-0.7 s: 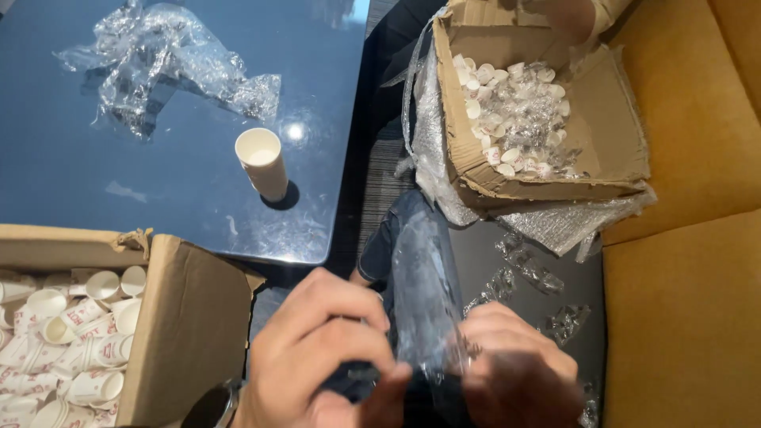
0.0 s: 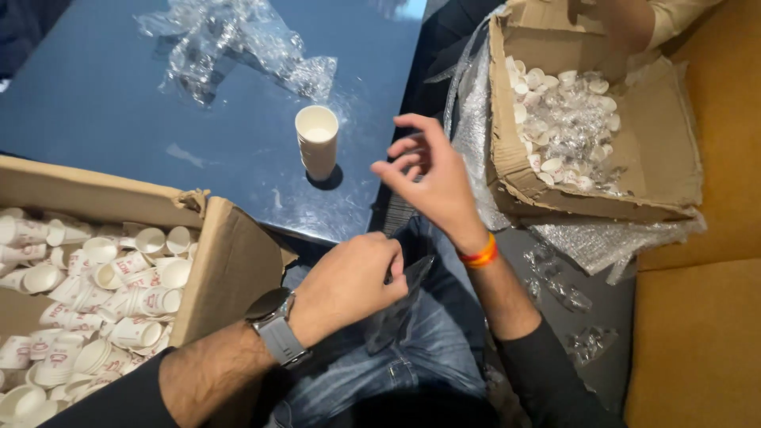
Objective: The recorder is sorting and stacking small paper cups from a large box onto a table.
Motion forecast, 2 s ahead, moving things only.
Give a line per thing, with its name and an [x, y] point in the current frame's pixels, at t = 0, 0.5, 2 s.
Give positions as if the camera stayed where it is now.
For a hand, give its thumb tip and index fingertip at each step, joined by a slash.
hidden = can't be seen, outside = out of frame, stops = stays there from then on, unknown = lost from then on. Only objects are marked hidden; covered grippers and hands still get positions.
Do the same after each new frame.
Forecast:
stack of white paper cups: [317, 143] [398, 132] [475, 218]
clear plastic sleeve: [398, 303] [406, 268] [414, 189]
left hand: [401, 278]/[390, 273] [402, 264]/[397, 255] [414, 245]/[402, 202]
right hand: [383, 170]/[400, 127] [371, 169]/[394, 114] [433, 233]/[484, 185]

